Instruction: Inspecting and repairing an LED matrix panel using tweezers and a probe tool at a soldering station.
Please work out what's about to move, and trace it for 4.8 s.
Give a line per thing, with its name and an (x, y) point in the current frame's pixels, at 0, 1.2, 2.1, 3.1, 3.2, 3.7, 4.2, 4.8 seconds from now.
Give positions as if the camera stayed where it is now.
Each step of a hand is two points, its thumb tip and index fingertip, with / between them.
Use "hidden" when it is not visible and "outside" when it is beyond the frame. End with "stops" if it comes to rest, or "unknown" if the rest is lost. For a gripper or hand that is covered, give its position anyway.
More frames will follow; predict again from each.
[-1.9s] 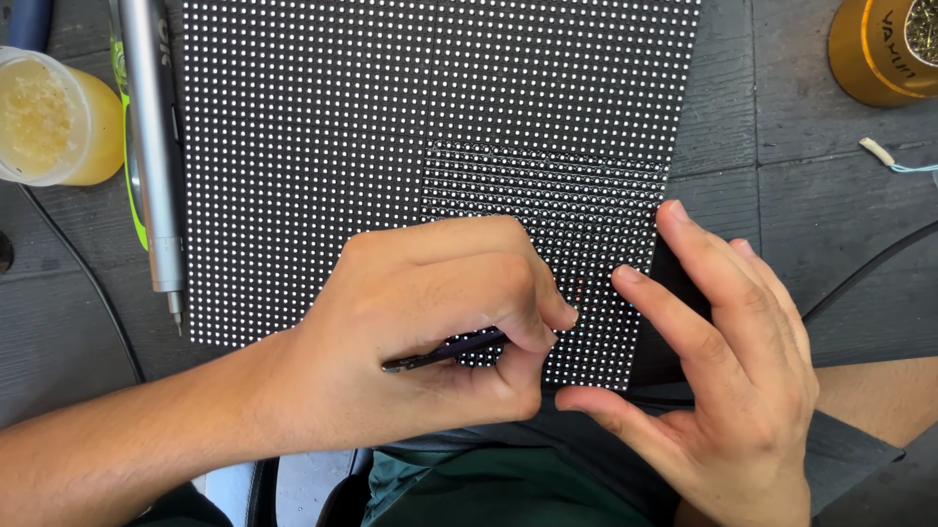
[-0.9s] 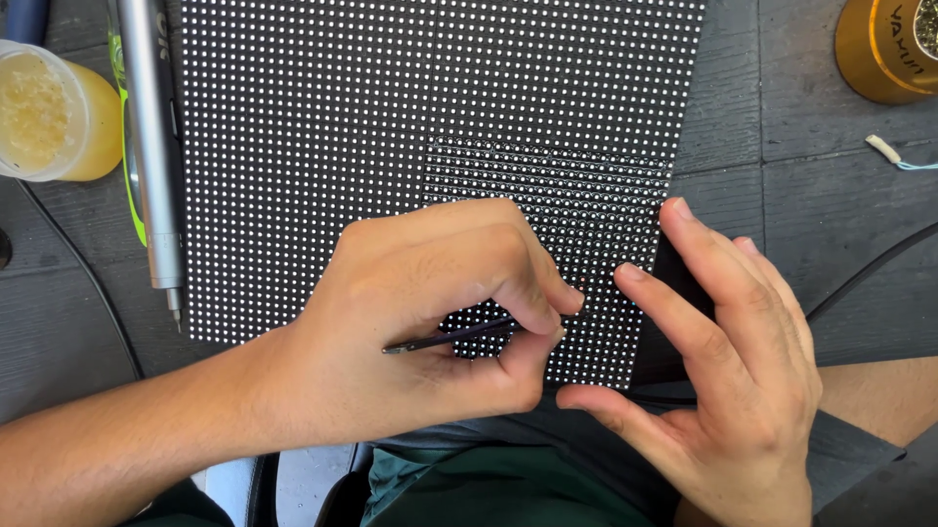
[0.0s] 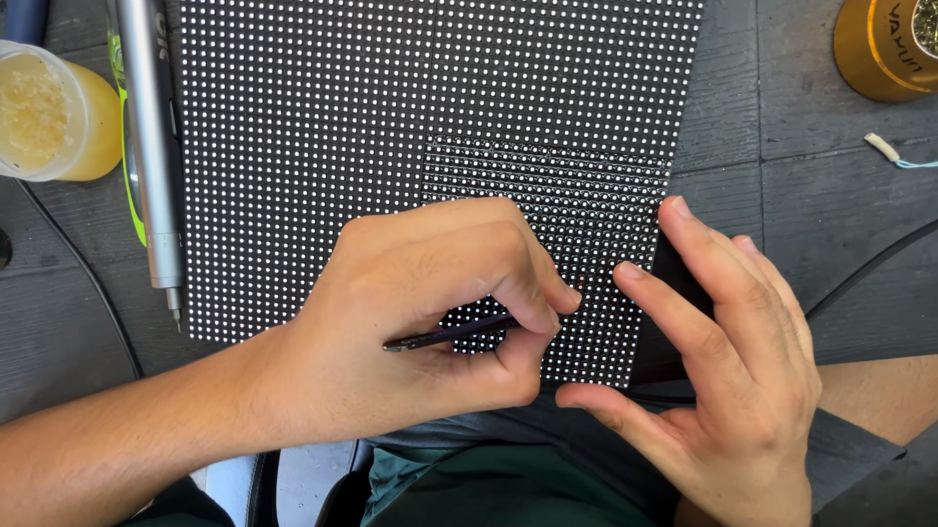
black tweezers: (475, 326) (477, 329) (477, 330) (464, 331) (478, 366) outside hidden hidden
left hand: (554, 324)/(537, 335) (551, 323)/(525, 344) (554, 324)/(528, 341) (558, 336)/(530, 339) (574, 375)/(552, 365) outside unknown

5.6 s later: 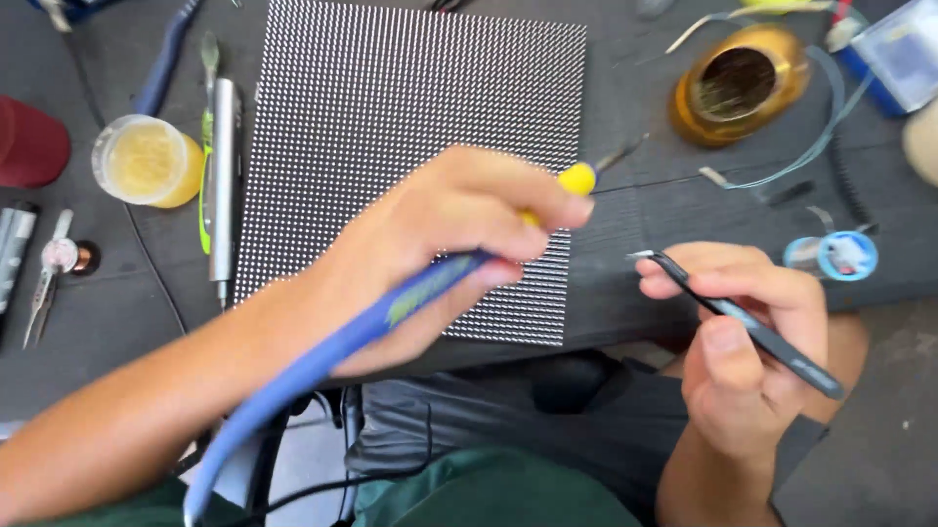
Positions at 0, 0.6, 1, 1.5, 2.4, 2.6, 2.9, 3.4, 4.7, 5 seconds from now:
black tweezers: (744, 322) (603, 289) (592, 290) (585, 292) stops
yellow and blue soldering iron: (531, 217) (449, 316) (444, 291) stops
left hand: (496, 270)/(539, 249) (465, 344)/(485, 348) (464, 323)/(480, 323) (465, 324)/(477, 320) stops
right hand: (717, 321)/(708, 284) (572, 283)/(560, 271) (566, 287)/(552, 272) (560, 292)/(546, 276) (555, 289)/(548, 278) stops

